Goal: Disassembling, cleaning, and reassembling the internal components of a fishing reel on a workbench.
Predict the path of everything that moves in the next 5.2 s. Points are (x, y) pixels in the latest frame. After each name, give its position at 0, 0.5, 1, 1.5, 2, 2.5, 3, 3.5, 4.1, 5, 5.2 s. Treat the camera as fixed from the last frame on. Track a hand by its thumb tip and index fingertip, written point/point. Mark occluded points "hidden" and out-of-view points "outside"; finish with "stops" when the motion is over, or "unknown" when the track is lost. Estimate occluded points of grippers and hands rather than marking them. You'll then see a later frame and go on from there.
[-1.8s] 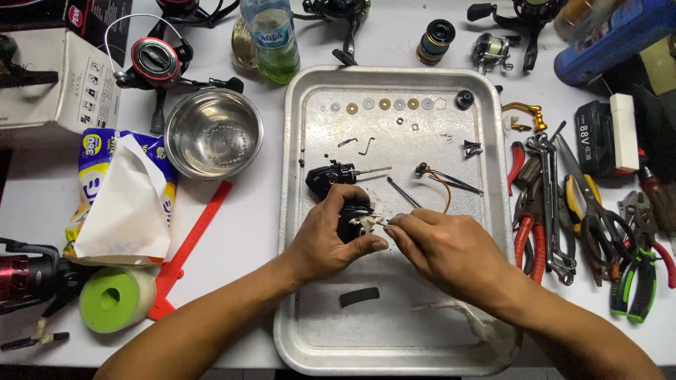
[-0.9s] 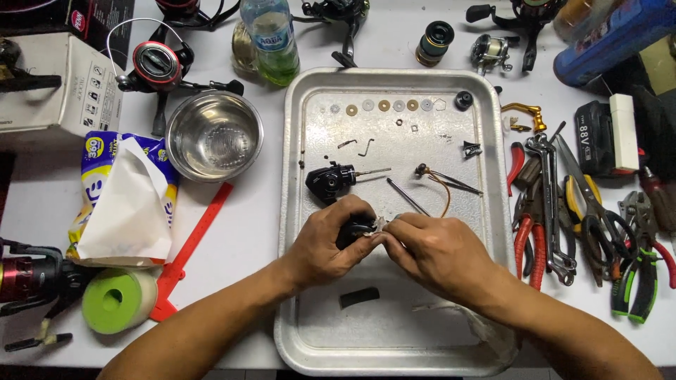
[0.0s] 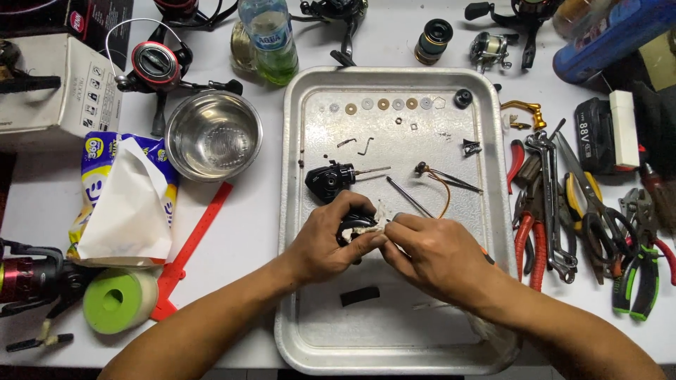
left hand: (382, 234)/(371, 208) (354, 221)/(367, 195) (363, 234)/(377, 204) (378, 241)/(374, 215) (384, 244)/(378, 219) (387, 239)/(382, 222) (386, 240)/(382, 223) (385, 239)/(381, 225) (385, 239)/(381, 225) (382, 243)/(380, 226) (367, 232)/(375, 203)
right hand: (380, 241)/(392, 247) (401, 233)/(409, 240) (391, 229)/(396, 233) (386, 236)/(393, 237) (384, 237)/(392, 238) (382, 237)/(392, 239) (385, 234)/(394, 239) (384, 237)/(396, 241) (383, 239)/(398, 244) (382, 232)/(397, 239) (387, 227)/(399, 237)

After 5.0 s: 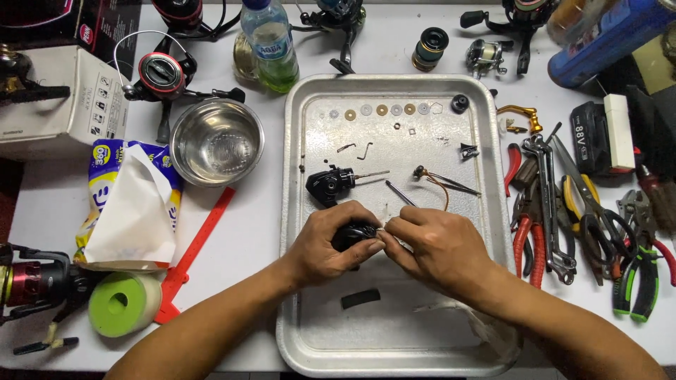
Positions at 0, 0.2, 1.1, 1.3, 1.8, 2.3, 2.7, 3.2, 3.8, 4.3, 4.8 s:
crumpled soiled tissue wad: (380, 228) (378, 220) (376, 230) (375, 233) (372, 241) (373, 243) (362, 240) (361, 237) stops
thin metal pick tool: hidden (377, 224) (379, 226) (379, 228) (376, 231) (372, 234) (370, 237) (374, 236) (376, 235) (375, 236) (377, 231)
left hand: (382, 245)/(379, 229) (367, 234)/(374, 206) (338, 201)/(379, 214) (343, 204)/(380, 215) (347, 206)/(383, 219) (334, 204)/(380, 219) (332, 205)/(380, 219) (328, 215)/(378, 217) (327, 216)/(376, 216) (328, 216)/(374, 217) (326, 221)/(374, 214)

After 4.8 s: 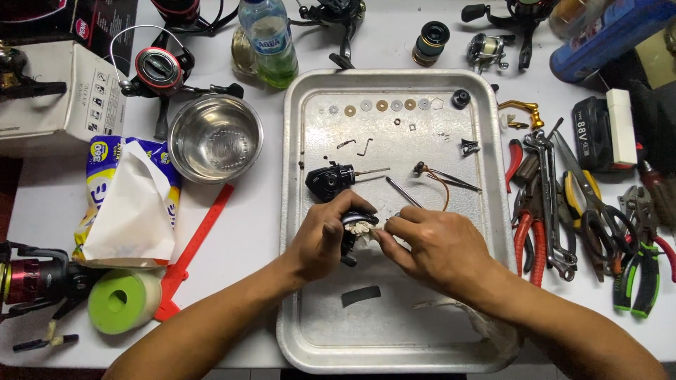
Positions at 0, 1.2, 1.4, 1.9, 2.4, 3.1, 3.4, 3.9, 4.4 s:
black reel rotor: (353, 234) (334, 228) (334, 230) (342, 232) (351, 214) (364, 210) (367, 210) (370, 209) (368, 218)
crumpled soiled tissue wad: (361, 231) (362, 227) (365, 227) (371, 223) (402, 189) (367, 237) (367, 234) (365, 230) (436, 178)
thin metal pick tool: (377, 228) (367, 232) (384, 208) (394, 219) (445, 174) (396, 232) (388, 213) (386, 210) (476, 158)
left hand: (326, 218)/(374, 211) (290, 172)/(364, 195) (297, 174)/(369, 196) (313, 185)/(373, 201) (338, 226)/(360, 170) (366, 253)/(376, 181) (375, 255)/(385, 187) (367, 256)/(385, 197) (371, 252)/(375, 185)
right hand: (378, 236)/(393, 241) (379, 229)/(391, 248) (387, 219)/(383, 211) (385, 229)/(379, 216) (412, 196)/(415, 181) (383, 238)/(379, 227) (378, 229)/(379, 219) (379, 231)/(380, 223) (448, 179)/(440, 157)

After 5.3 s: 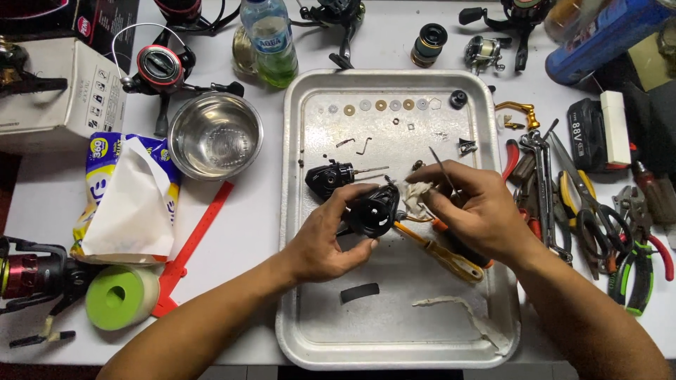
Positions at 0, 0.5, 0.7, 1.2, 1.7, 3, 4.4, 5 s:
black reel rotor: (373, 212) (373, 216) (375, 222) (387, 221) (376, 229) (375, 240) (367, 247) (368, 240)
crumpled soiled tissue wad: (416, 199) (400, 219) (400, 216) (427, 190) (393, 222) (418, 204) hidden hidden
thin metal pick tool: (441, 169) (418, 186) (420, 185) (452, 171) (405, 217) (471, 176) (389, 239) (383, 254)
left hand: (373, 241)/(375, 182) (382, 244)/(382, 192) (384, 241)/(391, 201) (385, 242)/(393, 203) (384, 242)/(385, 203) (379, 271)/(381, 219) (393, 265)/(374, 229) (386, 267)/(381, 216)
right hand: (422, 190)/(406, 172) (403, 219)/(403, 199) (399, 217)/(405, 194) (420, 188)/(419, 169) (396, 217)/(387, 209) (435, 207)/(424, 191) (376, 242)/(379, 247) (387, 242)/(385, 239)

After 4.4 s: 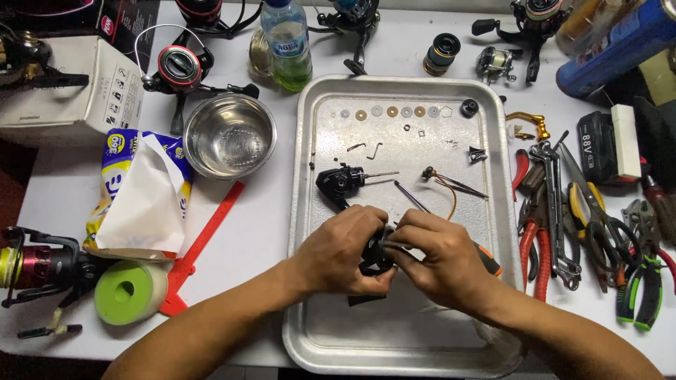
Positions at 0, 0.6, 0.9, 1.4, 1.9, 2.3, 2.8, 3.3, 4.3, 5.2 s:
black reel rotor: (376, 251) (378, 244) (384, 245) (385, 244) (389, 241) (388, 240) (391, 247) (391, 241) (357, 214) (360, 221)
crumpled soiled tissue wad: hidden hidden hidden hidden hidden hidden hidden hidden (410, 222) (420, 207)
thin metal pick tool: (398, 245) (392, 259) (423, 217) (426, 215) (432, 207) (434, 204) (435, 206) (437, 209) (466, 183) (465, 172)
left hand: (402, 271)/(384, 234) (395, 272)/(392, 222) (404, 264)/(399, 212) (407, 268)/(396, 215) (408, 261)/(397, 212) (407, 267)/(400, 212) (410, 282)/(404, 217) (410, 270)/(412, 231) (354, 214)/(379, 195) (351, 183)/(381, 226)
right hand: (385, 247)/(389, 252) (396, 248)/(395, 245) (393, 239)/(393, 241) (391, 238)/(392, 242) (388, 234)/(387, 234) (380, 234)/(379, 230) (389, 237)/(389, 236) (391, 233)/(386, 233) (416, 218)/(416, 217) (421, 195)/(417, 196)

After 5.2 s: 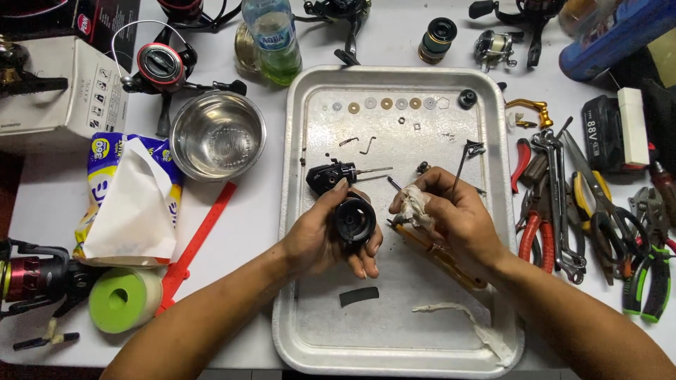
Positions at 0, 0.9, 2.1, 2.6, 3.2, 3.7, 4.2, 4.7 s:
black reel rotor: (353, 222) (359, 237) (363, 225) (357, 224) (356, 226) (358, 220) stops
crumpled soiled tissue wad: (414, 206) (397, 233) (366, 252) (377, 247) (401, 221) (373, 247) (381, 236) (369, 242)
thin metal pick tool: (459, 169) (460, 209) (373, 267) (410, 234) (441, 264) (390, 286) (405, 269) (380, 277)
left hand: (343, 183)/(375, 226) (352, 194)/(380, 235) (368, 223)/(379, 216) (370, 244)/(369, 216) (354, 224)/(365, 212) (363, 228)/(366, 208) (359, 215)/(370, 205) (366, 216)/(376, 208)
right hand: (415, 194)/(411, 194) (396, 227)/(396, 214) (385, 258)/(373, 250) (377, 260)/(357, 250) (417, 238)/(402, 233) (377, 260)/(371, 255) (397, 241)/(381, 233) (394, 241)/(377, 237)

